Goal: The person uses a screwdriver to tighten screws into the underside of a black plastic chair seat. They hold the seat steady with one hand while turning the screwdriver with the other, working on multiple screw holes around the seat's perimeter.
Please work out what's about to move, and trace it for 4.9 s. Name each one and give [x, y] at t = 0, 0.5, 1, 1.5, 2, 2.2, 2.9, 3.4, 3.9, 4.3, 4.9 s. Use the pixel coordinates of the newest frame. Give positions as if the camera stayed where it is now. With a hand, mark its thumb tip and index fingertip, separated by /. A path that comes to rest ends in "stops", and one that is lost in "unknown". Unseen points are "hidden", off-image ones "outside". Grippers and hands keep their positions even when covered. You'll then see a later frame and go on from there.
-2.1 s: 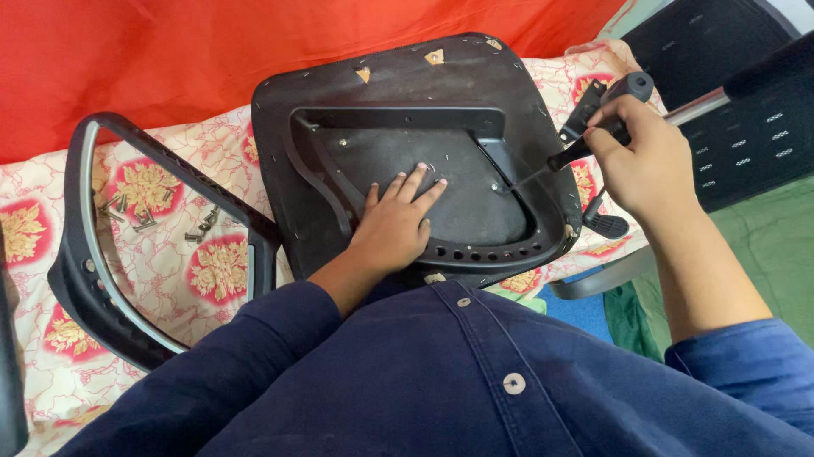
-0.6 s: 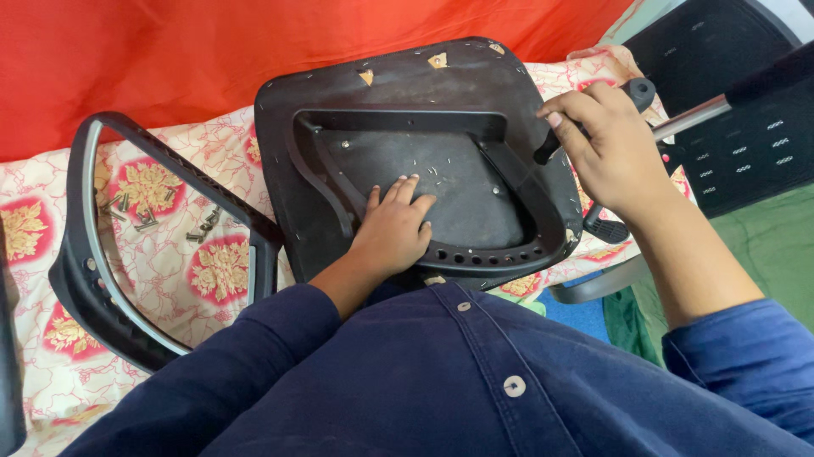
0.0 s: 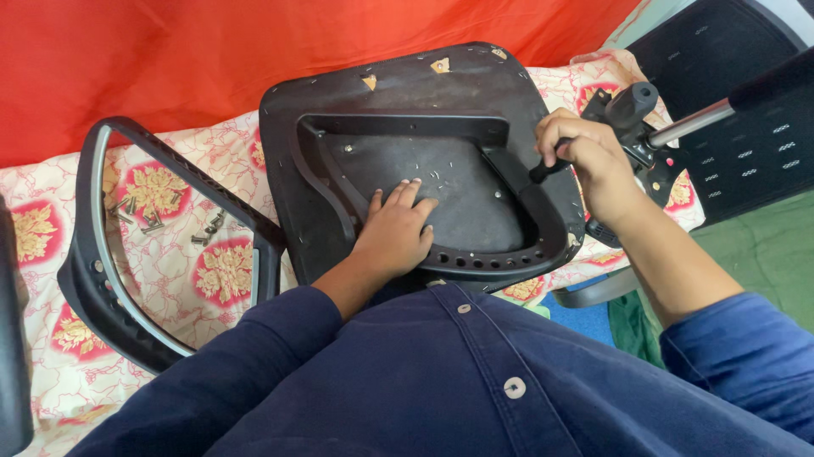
black-handled screwdriver: [544, 170] [554, 161] [558, 161] [562, 147] [573, 124] [567, 129] [575, 140] [576, 133] [578, 132] [570, 143] [562, 136]
all-black plastic loop armrest: [410, 126] [412, 129] [415, 129] [424, 120] [440, 106] [442, 107] [442, 111] [444, 111] [443, 110] stops
left hand: [430, 231]/[433, 201] [429, 231]/[433, 204] [431, 230]/[434, 203] [428, 219]/[431, 198] [422, 200]/[415, 183] [420, 199]/[401, 174] [419, 209]/[398, 182] [423, 210]/[397, 183] [420, 209]/[394, 182] stops
right hand: [563, 150]/[555, 165] [583, 112]/[568, 129] [592, 103]/[570, 128] [576, 106]/[575, 111] [592, 63]/[582, 77] [559, 80]/[554, 93] [567, 80]/[571, 89] [580, 77]/[565, 101] [590, 58]/[578, 80] [557, 99]/[571, 101] [562, 77]/[537, 102]

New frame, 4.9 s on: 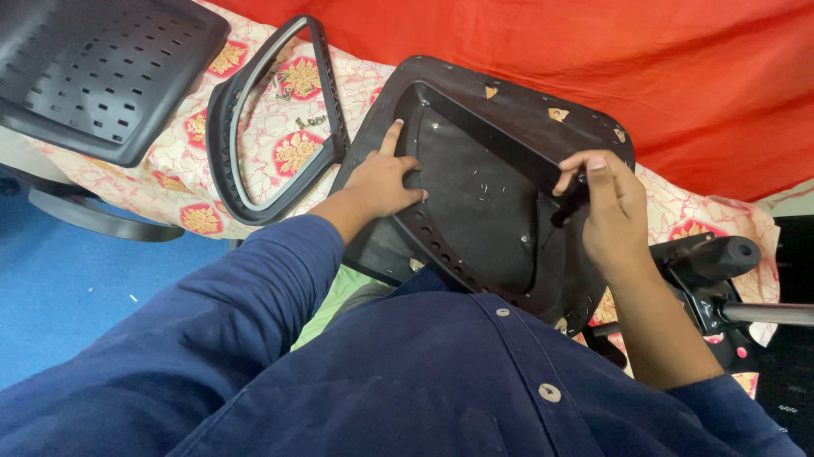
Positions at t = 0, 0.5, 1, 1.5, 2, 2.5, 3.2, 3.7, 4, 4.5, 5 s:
black-handled screwdriver: [566, 208] [568, 212] [570, 212] [568, 211] [566, 214] [579, 219] [575, 214] [593, 214] [588, 213] [582, 213] [596, 213]
right hand: [593, 156]/[564, 167] [587, 172]/[590, 174] [592, 180]/[593, 166] [593, 175]/[584, 178] [592, 174]/[578, 177] [623, 171]/[615, 187] [619, 162]/[605, 173] [647, 164]/[620, 180] [634, 172]/[624, 174] [617, 175]/[609, 176] [653, 165]/[627, 177]

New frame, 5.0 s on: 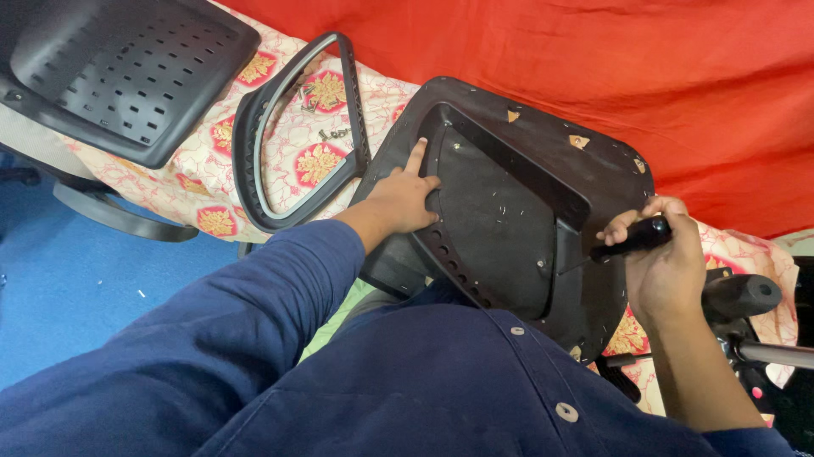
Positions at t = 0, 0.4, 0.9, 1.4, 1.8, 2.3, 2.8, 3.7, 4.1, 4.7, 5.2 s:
black-handled screwdriver: [616, 248] [604, 244] [611, 246] [621, 250] [605, 243] [602, 242] [591, 250] [609, 248] [607, 246] [598, 240] [607, 249]
right hand: [675, 205]/[649, 214] [656, 203]/[636, 209] [660, 205]/[646, 217] [682, 206]/[651, 218] [644, 204]/[613, 215] [646, 196]/[628, 207] [626, 210]/[595, 222] [670, 200]/[640, 204] [640, 208]/[640, 214] [632, 205]/[606, 211] [651, 212]/[639, 218]

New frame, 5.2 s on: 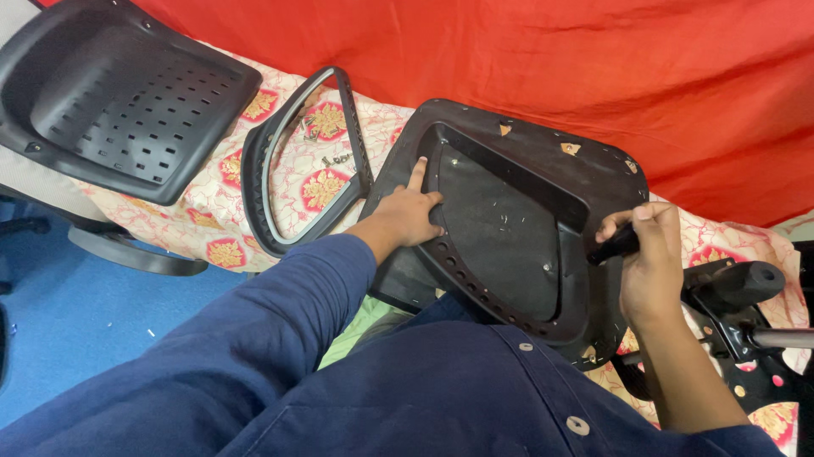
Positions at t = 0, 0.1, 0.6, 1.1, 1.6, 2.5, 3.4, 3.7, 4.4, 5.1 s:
black-handled screwdriver: [607, 249] [601, 246] [608, 246] [600, 248] [605, 252] [606, 247] [592, 240] [590, 241] [578, 245] [593, 240]
right hand: [644, 210]/[634, 216] [634, 205]/[624, 213] [660, 206]/[639, 213] [642, 206]/[609, 227] [642, 207]/[634, 217] [639, 211]/[631, 214] [625, 201]/[611, 205] [626, 198]/[601, 205] [613, 194]/[578, 212] [632, 195]/[609, 195]

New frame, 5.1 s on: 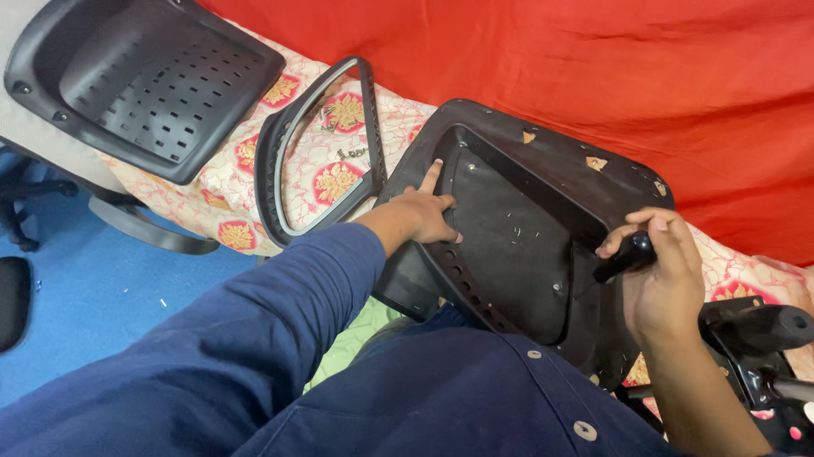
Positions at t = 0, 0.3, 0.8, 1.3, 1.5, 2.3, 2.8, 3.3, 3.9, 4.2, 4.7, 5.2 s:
black-handled screwdriver: [614, 265] [619, 267] [633, 268] [628, 272] [628, 274] [625, 268] [630, 274] [624, 272] [631, 272] [624, 268] [623, 273] [631, 271]
right hand: [662, 223]/[637, 220] [647, 228]/[654, 229] [699, 223]/[655, 236] [674, 242]/[651, 243] [672, 245]/[644, 241] [666, 239]/[657, 225] [686, 244]/[654, 247] [658, 243]/[654, 241] [664, 241]/[675, 238] [665, 246]/[642, 239] [654, 240]/[652, 240] [675, 237]/[664, 242]

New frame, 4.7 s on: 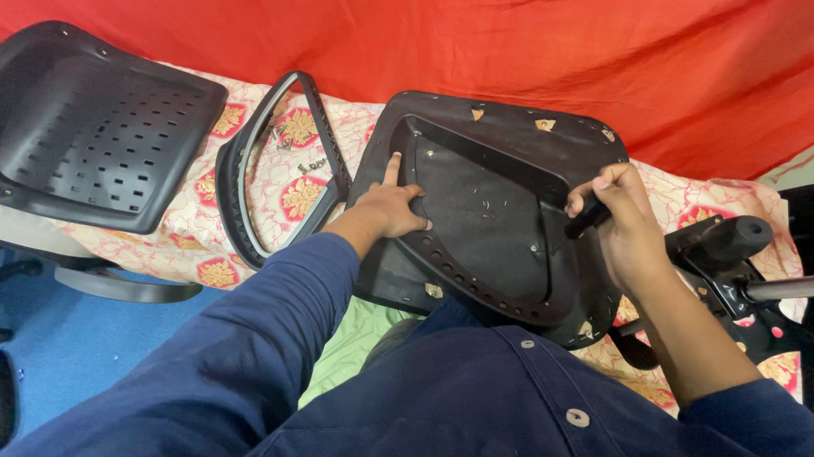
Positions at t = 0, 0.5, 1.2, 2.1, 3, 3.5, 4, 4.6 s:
black-handled screwdriver: [581, 222] [588, 218] [603, 219] [597, 222] [590, 228] [578, 224] [581, 224] [578, 230]
all-black plastic loop armrest: [485, 151] [485, 152] [490, 152] [492, 156] [491, 157] [479, 155] [468, 153] [468, 149]
left hand: [428, 229]/[422, 195] [428, 229]/[423, 195] [433, 229]/[430, 193] [433, 234]/[433, 195] [436, 236]/[432, 196] [470, 273]/[454, 219] [446, 315]/[450, 260] [447, 308]/[442, 270]
right hand: [601, 183]/[600, 184] [620, 175]/[611, 183] [646, 177]/[632, 183] [643, 170]/[610, 197] [597, 240]/[606, 199] [576, 238]/[581, 205] [579, 224]/[613, 201] [586, 215]/[616, 224]

